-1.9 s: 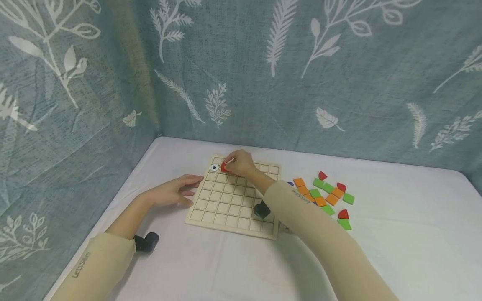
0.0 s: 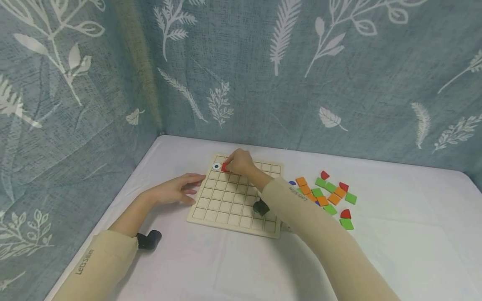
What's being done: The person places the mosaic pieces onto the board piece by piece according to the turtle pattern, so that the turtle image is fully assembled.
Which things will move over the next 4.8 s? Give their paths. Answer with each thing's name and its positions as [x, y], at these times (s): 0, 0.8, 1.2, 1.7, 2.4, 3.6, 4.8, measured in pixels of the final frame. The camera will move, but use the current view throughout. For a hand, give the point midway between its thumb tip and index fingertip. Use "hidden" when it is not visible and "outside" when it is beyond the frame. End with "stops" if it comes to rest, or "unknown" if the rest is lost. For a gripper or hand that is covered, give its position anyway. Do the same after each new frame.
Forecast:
right hand: [218, 165] [221, 165] [231, 171] [247, 171] [277, 176] [286, 193] [283, 193]

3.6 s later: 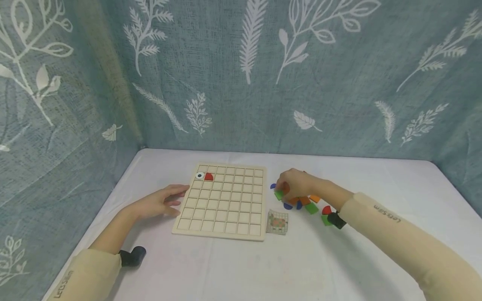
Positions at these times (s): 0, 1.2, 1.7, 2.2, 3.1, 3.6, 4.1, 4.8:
green square tile: [279, 195] [277, 195] [273, 190] [261, 186] [239, 184] [223, 185] [212, 181] [197, 181]
right hand: [268, 195] [266, 195] [263, 190] [252, 186] [231, 186] [215, 186] [204, 181] [189, 182]

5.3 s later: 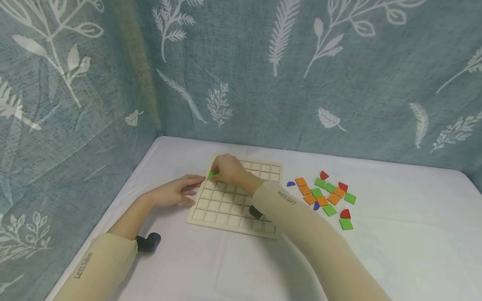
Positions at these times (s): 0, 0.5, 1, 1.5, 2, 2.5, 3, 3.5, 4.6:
right hand: [203, 175] [202, 174] [205, 187] [220, 196] [251, 187] [282, 188] [310, 203] [317, 209] [316, 211]

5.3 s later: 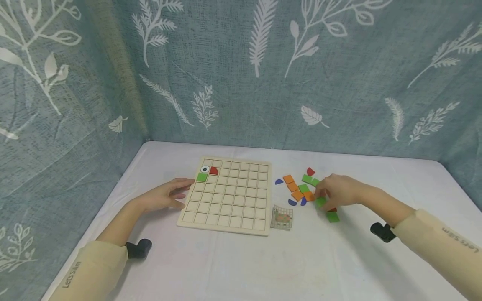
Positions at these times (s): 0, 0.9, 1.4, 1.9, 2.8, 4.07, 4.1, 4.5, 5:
green square tile: [321, 201] [309, 194] [291, 186] [268, 180] [245, 179] [214, 176] stops
right hand: [306, 203] [297, 196] [279, 187] [258, 182] [234, 181] [206, 179] [205, 179] [202, 179] [201, 178]

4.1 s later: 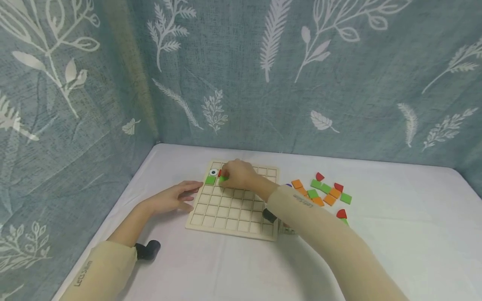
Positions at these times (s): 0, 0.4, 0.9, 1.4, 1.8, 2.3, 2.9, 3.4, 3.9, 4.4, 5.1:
right hand: [213, 181] [211, 182] [209, 181] [209, 180] [208, 182] [209, 183] [216, 179] [239, 188] [258, 195] [287, 202] [324, 221]

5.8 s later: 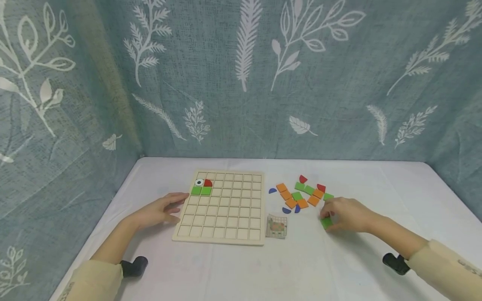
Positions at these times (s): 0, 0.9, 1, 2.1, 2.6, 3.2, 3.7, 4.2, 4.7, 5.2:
green square tile: [326, 222] [305, 204] [300, 201] [246, 192] [218, 192] [205, 196] [202, 199] stops
right hand: [312, 223] [291, 205] [286, 202] [234, 191] [207, 192] [195, 196] stops

